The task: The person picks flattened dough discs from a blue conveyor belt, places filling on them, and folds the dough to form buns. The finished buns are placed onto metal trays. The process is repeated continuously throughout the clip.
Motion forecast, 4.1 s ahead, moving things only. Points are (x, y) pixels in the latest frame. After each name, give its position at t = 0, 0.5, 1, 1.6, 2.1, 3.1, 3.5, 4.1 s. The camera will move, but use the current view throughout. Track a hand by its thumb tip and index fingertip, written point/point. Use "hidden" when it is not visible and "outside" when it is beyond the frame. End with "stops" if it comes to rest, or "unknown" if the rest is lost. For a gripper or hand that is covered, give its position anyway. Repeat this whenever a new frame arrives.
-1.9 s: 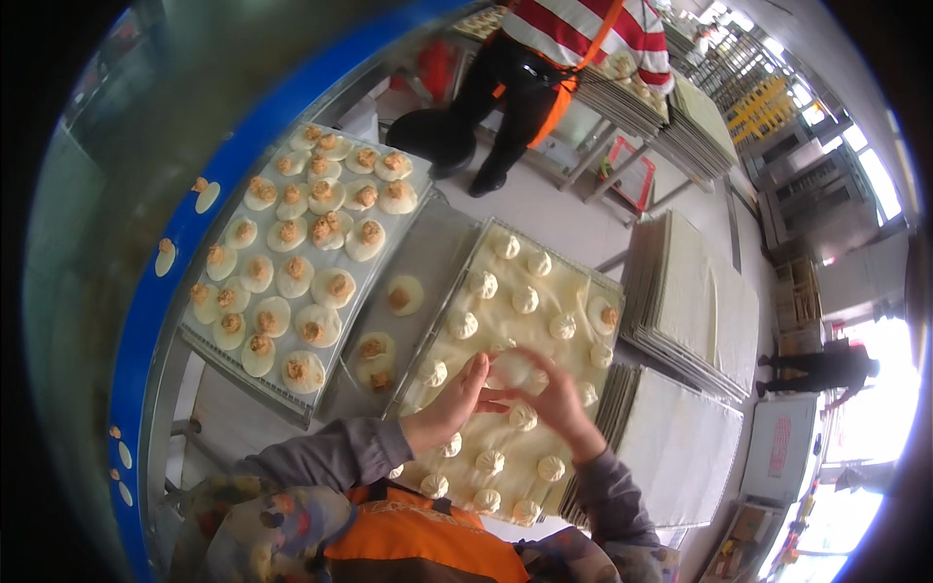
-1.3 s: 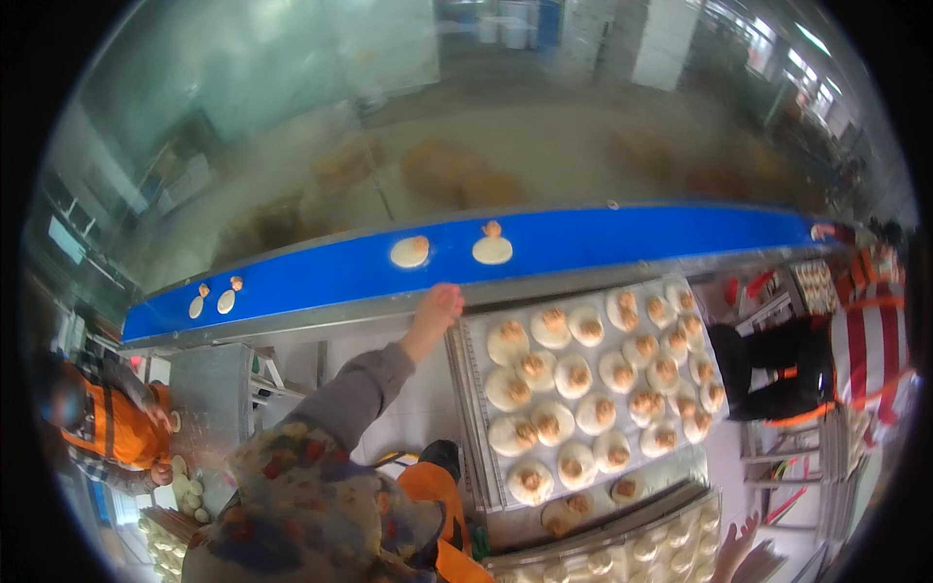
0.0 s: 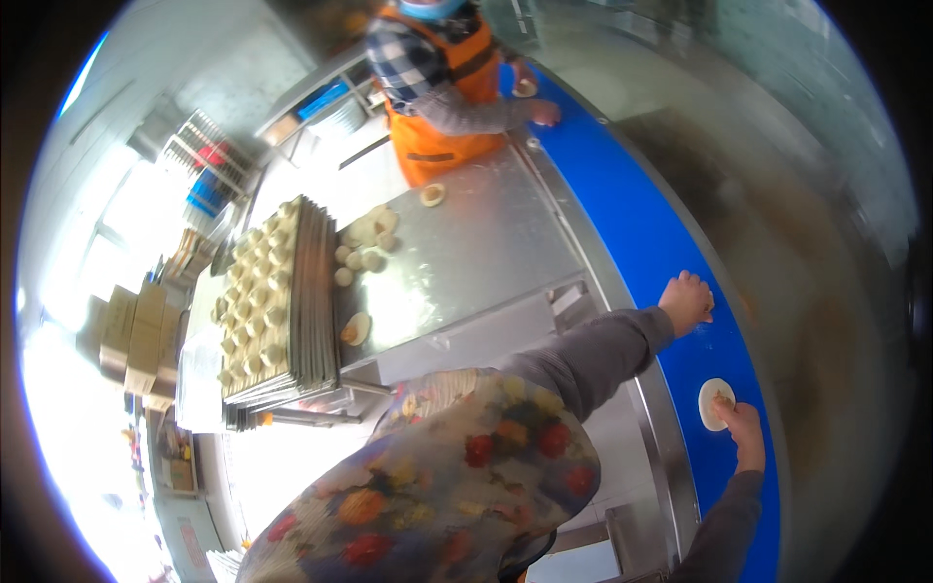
dough disc with filling: hidden (637, 382) outside outside outside outside stops
dough disc with filling: (716, 404) (721, 434) outside outside outside stops
left hand: (707, 321)/(700, 309) (639, 358)/(653, 362) (673, 538)/(683, 545) outside outside outside outside outside
right hand: (716, 406)/(727, 401) (724, 438)/(738, 425) outside outside outside outside outside outside

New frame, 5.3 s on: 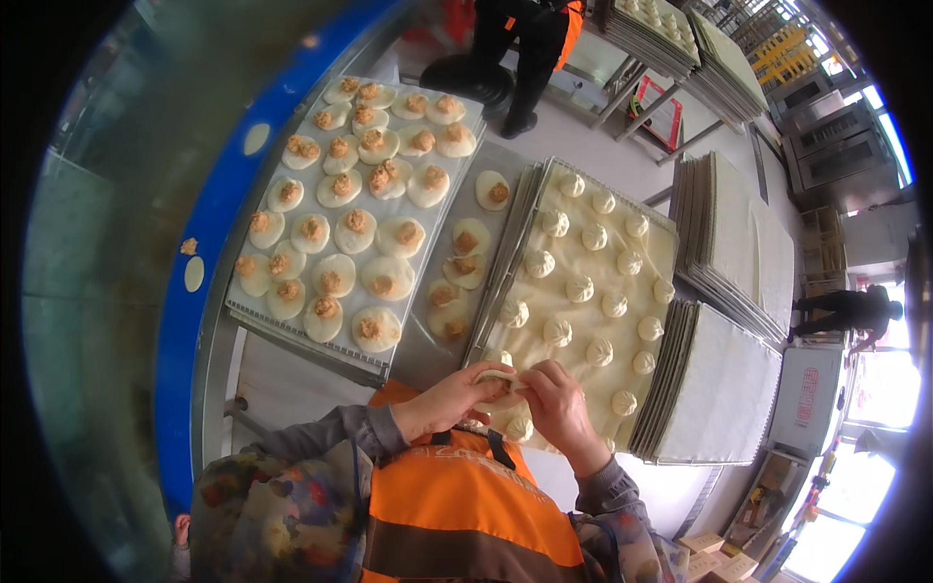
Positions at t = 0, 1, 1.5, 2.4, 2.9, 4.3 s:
filled dough wrapper: (499, 385) (510, 390) (509, 378) (524, 375) (519, 370) (517, 371)
left hand: (504, 386)/(514, 373) (515, 394)/(527, 383) (510, 378)/(523, 362) (514, 342)/(531, 359) (514, 345)/(526, 361) (515, 357)/(518, 358)

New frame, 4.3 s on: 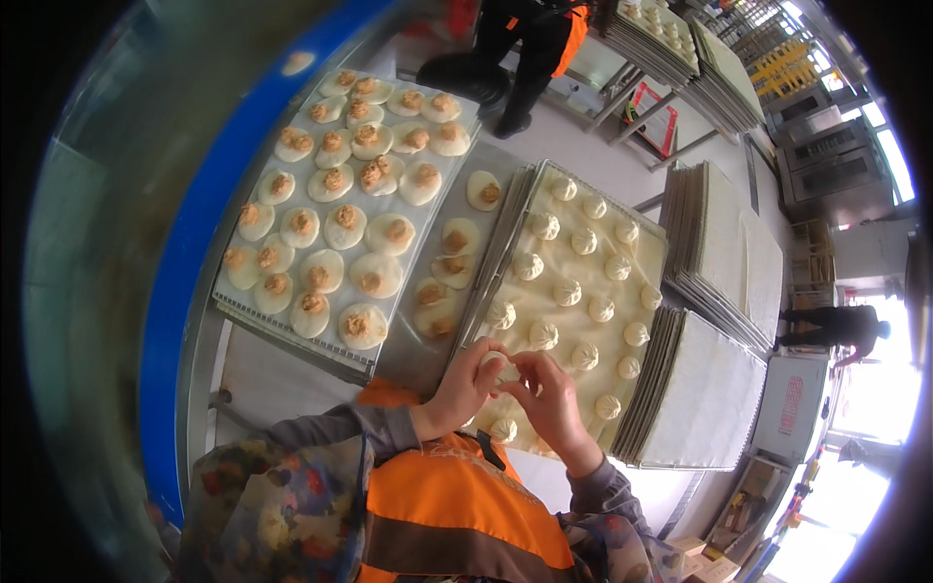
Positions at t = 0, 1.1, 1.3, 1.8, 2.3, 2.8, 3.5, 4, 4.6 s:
filled dough wrapper: (503, 372) (646, 263) (663, 249) stops
left hand: (502, 357)/(504, 358) (541, 178)/(544, 179) (535, 163)/(536, 160) (540, 174)/(537, 170) (548, 163)/(552, 152) (592, 212)/(607, 203) (597, 227)/(611, 213) (574, 259)/(592, 246) (550, 270)/(566, 249)
right hand: (511, 380)/(517, 369) (646, 260)/(660, 244) (655, 249)/(660, 241) (660, 251)/(660, 249) (668, 240)/(668, 226) (618, 237)/(620, 218) (627, 240)/(641, 218) (609, 272)/(613, 250) (656, 298)/(671, 272)

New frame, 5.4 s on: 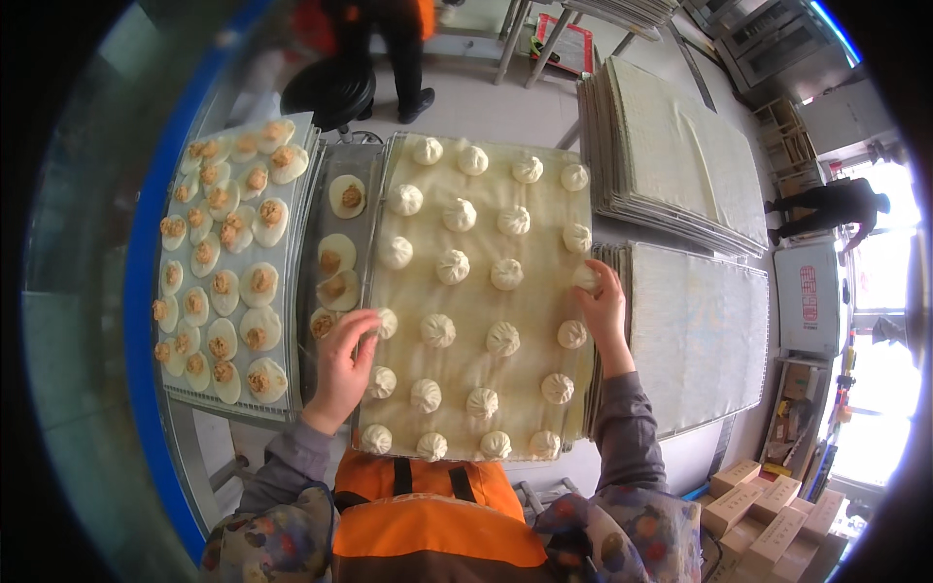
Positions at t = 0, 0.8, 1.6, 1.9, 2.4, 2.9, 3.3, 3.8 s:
pleated white bun: (483, 402) (483, 402) hidden hidden (502, 390) (503, 388) (503, 388) (507, 401)
left hand: (373, 338)/(377, 321) (357, 352)/(361, 334) (480, 414)/(500, 394) (483, 415)/(501, 387) (429, 408)/(439, 385) (395, 383)/(393, 359) (371, 342)/(368, 339) (352, 349)/(354, 355)
right hand: (569, 296)/(575, 269) (574, 343)/(587, 320) (547, 411)/(551, 389) (533, 411)/(546, 379) (501, 401)/(501, 373) (583, 378)/(589, 368) (575, 372)/(581, 370) (582, 374)/(568, 379)

